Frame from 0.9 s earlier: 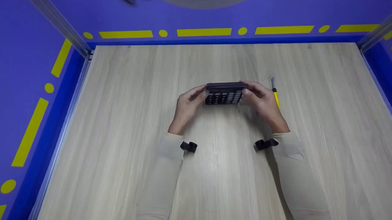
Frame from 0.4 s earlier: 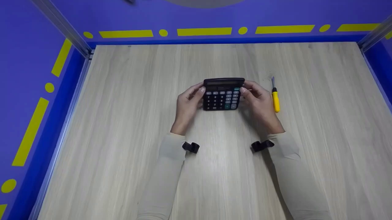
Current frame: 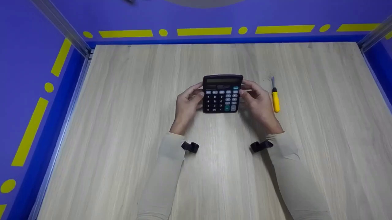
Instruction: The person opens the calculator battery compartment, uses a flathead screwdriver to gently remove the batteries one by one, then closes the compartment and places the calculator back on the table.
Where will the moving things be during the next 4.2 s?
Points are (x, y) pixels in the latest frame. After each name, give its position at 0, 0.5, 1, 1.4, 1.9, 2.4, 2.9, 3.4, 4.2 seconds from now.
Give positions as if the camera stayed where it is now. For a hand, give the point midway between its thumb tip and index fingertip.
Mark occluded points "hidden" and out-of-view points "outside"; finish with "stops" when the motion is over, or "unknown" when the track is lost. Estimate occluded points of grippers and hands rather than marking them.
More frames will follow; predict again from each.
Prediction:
left hand: (205, 90) (205, 92) (203, 94) (203, 95) stops
right hand: (242, 88) (241, 90) (239, 92) (238, 92) (237, 94) stops

